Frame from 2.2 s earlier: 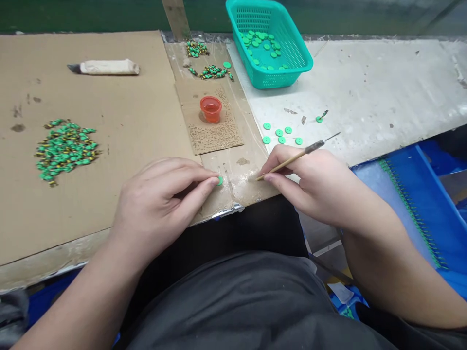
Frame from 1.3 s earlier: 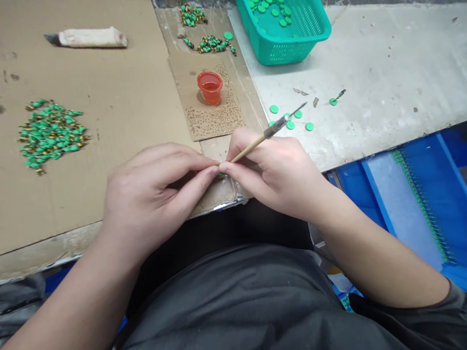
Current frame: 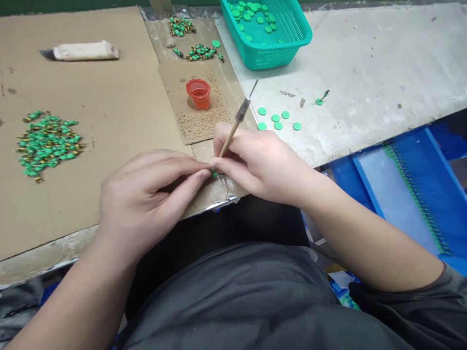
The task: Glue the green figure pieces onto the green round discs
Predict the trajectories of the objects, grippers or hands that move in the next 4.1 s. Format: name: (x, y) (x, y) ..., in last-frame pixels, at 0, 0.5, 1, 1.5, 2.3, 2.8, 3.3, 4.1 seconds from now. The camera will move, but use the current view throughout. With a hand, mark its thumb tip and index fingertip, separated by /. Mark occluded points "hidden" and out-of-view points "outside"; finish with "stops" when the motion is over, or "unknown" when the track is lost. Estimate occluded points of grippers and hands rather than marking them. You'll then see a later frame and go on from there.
wooden glue applicator with metal tip: (235, 127) (218, 141) (264, 131) (239, 136) (234, 142) (245, 156) (234, 143) (280, 159)
green round disc: (215, 174) (213, 173) (212, 173) (215, 176) (212, 176) (211, 176) (212, 176) (191, 192)
green and gold figure piece: (210, 170) (209, 170) (208, 170) (212, 173) hidden hidden hidden (178, 175)
left hand: (205, 173)/(211, 173) (204, 172)/(205, 176) (206, 176)/(213, 171) (207, 176)/(207, 179) (206, 175)/(205, 178) (206, 176)/(206, 178) (206, 176)/(205, 178) (176, 154)/(188, 179)
right hand: (208, 161)/(222, 171) (202, 166)/(204, 170) (227, 156)/(237, 165) (212, 163)/(222, 170) (210, 166)/(216, 175) (212, 172)/(219, 181) (212, 168)/(214, 178) (245, 165)/(245, 175)

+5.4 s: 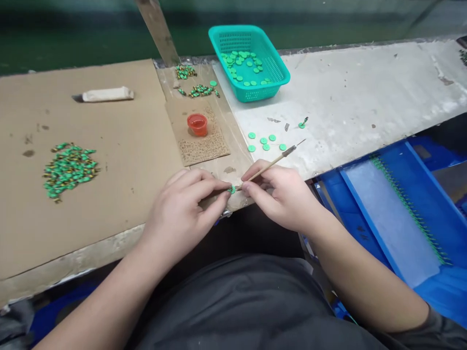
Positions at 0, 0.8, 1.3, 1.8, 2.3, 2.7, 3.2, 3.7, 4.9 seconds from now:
wooden glue applicator with metal tip: (271, 164) (269, 155) (260, 154) (249, 156) (320, 161) (338, 185) (360, 179) (359, 179) (296, 154)
green round disc: (233, 190) (236, 190) (236, 191) (235, 193) (231, 189) (244, 173) (295, 124) (294, 127) (294, 127)
green and gold figure piece: (229, 190) (233, 190) (233, 190) (231, 189) (229, 188) (264, 153) (299, 118) (297, 123) (297, 123)
green round disc: (282, 147) (282, 147) (282, 147) (282, 147) (282, 147) (282, 147) (282, 147) (282, 147) (202, 181)
left hand: (226, 191)/(230, 189) (229, 189)/(231, 189) (229, 190)/(230, 191) (229, 189)/(228, 193) (227, 191)/(232, 187) (252, 165)/(244, 169) (306, 111)/(296, 118) (305, 107)/(293, 111) (199, 195)/(203, 192)
right hand: (242, 183)/(242, 189) (235, 184)/(243, 193) (231, 186)/(241, 192) (229, 185)/(224, 186) (270, 176)/(272, 185) (307, 185)/(304, 192) (333, 176)/(330, 183) (333, 177)/(329, 184) (278, 160)/(270, 160)

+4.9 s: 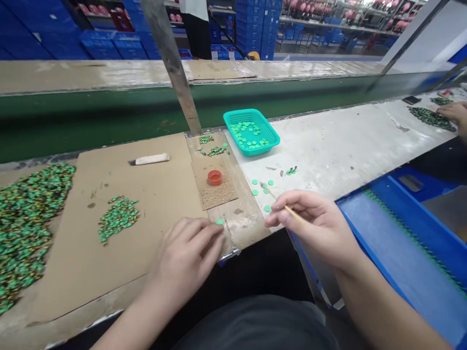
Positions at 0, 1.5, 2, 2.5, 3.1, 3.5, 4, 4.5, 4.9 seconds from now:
wooden glue applicator with metal tip: (286, 207) (223, 157) (230, 156) (252, 213) (245, 218) (245, 217) (237, 177) (219, 151) (219, 151)
green round disc: (220, 223) hidden (222, 225) (227, 223) (229, 224) (230, 224) (228, 225) (222, 222) (221, 221)
right hand: (275, 212)/(271, 210) (207, 168)/(211, 177) (208, 171)/(212, 178) (227, 217)/(223, 221) (221, 220)/(219, 224) (221, 220)/(218, 224) (218, 187)/(219, 194) (203, 166)/(210, 174) (203, 166)/(209, 175)

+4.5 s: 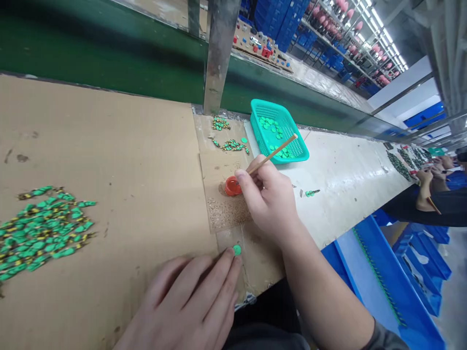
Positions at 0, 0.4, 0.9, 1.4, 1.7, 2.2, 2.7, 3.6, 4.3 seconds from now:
wooden glue applicator with metal tip: (269, 157) (266, 157) (314, 246) (298, 255) (298, 256) (309, 246) (289, 248) (277, 280) (279, 295)
green round disc: (237, 250) (237, 249) (239, 249) (239, 248) (239, 247) (239, 248) (238, 247) (236, 253) (248, 257)
right hand: (237, 172)/(244, 186) (236, 171)/(242, 186) (260, 241)/(265, 253) (250, 254)/(256, 267) (249, 256)/(255, 268) (263, 248)/(267, 260) (251, 254)/(256, 266) (256, 260)/(247, 266) (247, 281)/(255, 276)

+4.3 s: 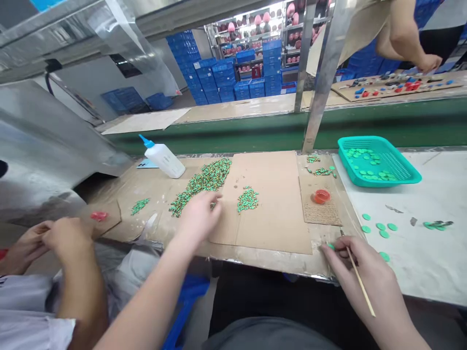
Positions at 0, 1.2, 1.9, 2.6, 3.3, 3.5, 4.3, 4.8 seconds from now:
wooden glue applicator with metal tip: (357, 272) (393, 245) (387, 229) (383, 227) (386, 229) (383, 224) (387, 232) (390, 233)
green and gold figure piece: hidden (315, 233) (338, 235) (345, 240) hidden hidden (344, 242) (343, 243)
left hand: (222, 201)/(227, 200) (317, 232)/(309, 233) (335, 236)/(340, 237) (346, 242)/(345, 241) (342, 243)/(350, 242) (341, 242)/(346, 242) stops
right hand: (327, 247)/(336, 253) (390, 242)/(387, 236) (374, 237)/(375, 237) (374, 239)/(373, 243) (367, 243)/(370, 249) (357, 238)/(360, 246) (356, 240)/(349, 238) (355, 241)/(352, 241)

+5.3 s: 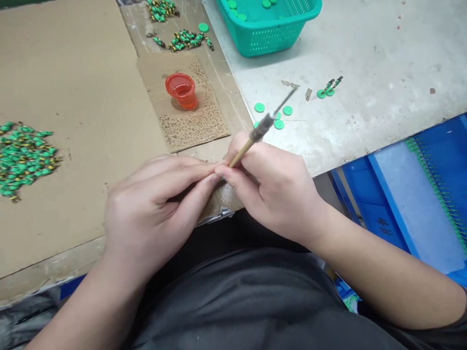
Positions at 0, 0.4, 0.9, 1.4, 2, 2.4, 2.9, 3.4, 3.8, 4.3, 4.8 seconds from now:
wooden glue applicator with metal tip: (255, 135) (292, 118) (269, 110) (263, 109) (265, 120) (250, 139) (306, 145) (288, 167) (289, 159) (268, 145) (256, 145)
green round disc: (224, 177) (225, 175) (227, 173) (231, 174) (230, 176) (223, 181) (212, 189) hidden (216, 190) (228, 187) (228, 191)
green and gold figure piece: (222, 174) (223, 172) (224, 171) (228, 173) (227, 174) (219, 176) (204, 180) hidden (212, 185) (224, 186) (224, 188)
left hand: (214, 176)/(223, 174) (216, 178)/(231, 172) (218, 174)/(226, 168) (219, 175)/(229, 171) (218, 176)/(226, 172) (222, 172)/(229, 172) (205, 175)/(206, 176) unknown
right hand: (220, 169)/(222, 177) (238, 154)/(240, 162) (234, 155)/(237, 171) (227, 162)/(231, 174) (226, 165)/(224, 173) (226, 168)/(223, 177) (255, 168)/(261, 182) (252, 180)/(250, 196) (251, 177)/(254, 190) (233, 175)/(240, 190) (222, 182)/(219, 186)

